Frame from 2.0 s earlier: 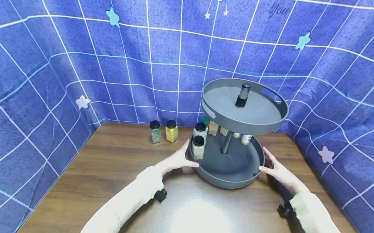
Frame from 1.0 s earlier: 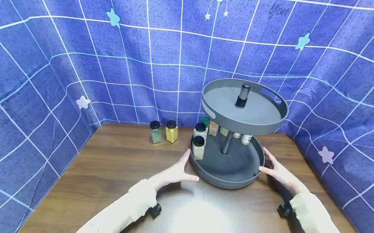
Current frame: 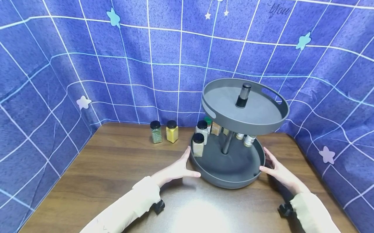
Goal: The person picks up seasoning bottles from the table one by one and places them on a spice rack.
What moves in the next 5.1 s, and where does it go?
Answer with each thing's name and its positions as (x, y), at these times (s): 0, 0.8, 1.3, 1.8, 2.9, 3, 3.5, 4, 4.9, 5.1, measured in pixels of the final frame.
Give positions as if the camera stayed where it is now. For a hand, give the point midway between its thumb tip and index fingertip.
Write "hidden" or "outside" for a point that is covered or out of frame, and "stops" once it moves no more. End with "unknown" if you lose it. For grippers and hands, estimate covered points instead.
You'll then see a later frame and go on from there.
left hand: (191, 159) (191, 155) (190, 152) (190, 151) (191, 159) (192, 160) (192, 160) (192, 155) stops

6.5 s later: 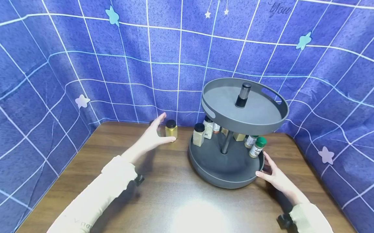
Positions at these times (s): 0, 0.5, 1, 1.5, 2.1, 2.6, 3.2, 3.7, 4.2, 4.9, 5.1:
green herb jar with black lid: (155, 131) (155, 131) (155, 131) (155, 131) (155, 131) (153, 131) (153, 128) (160, 126) (173, 127) (190, 133) (194, 135)
left hand: (166, 125) (153, 119) (152, 123) (151, 127) (151, 127) (149, 127) (150, 123) (156, 120) (170, 121) (187, 127) (190, 129)

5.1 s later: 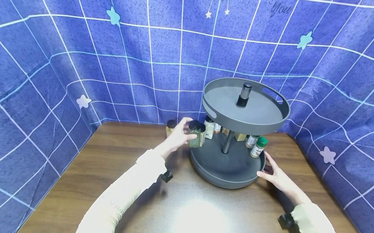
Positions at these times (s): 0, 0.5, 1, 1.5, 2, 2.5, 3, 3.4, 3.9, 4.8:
green herb jar with black lid: (195, 135) (197, 137) (197, 142) stops
left hand: (191, 129) (195, 132) (194, 138) (194, 139) (192, 136) (181, 122) (168, 117) (166, 120) (169, 124) (170, 127)

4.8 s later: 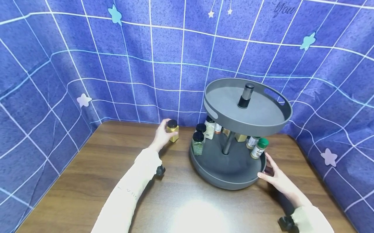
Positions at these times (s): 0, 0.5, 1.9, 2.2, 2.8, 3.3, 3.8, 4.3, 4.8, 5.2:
yellow spice jar with black lid: (172, 131) (172, 131) (171, 126) (173, 126) (179, 125) (188, 129) (196, 134) (204, 143) (205, 148) (205, 151)
left hand: (171, 127) (171, 127) (170, 120) (172, 120) (178, 119) (187, 122) (196, 127) (204, 137) (204, 142) (204, 146)

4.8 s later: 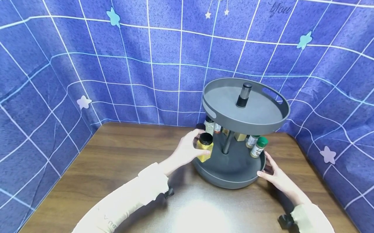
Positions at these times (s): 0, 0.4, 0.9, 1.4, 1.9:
left hand: (204, 142) (203, 146) (202, 149) (201, 150) (200, 151)

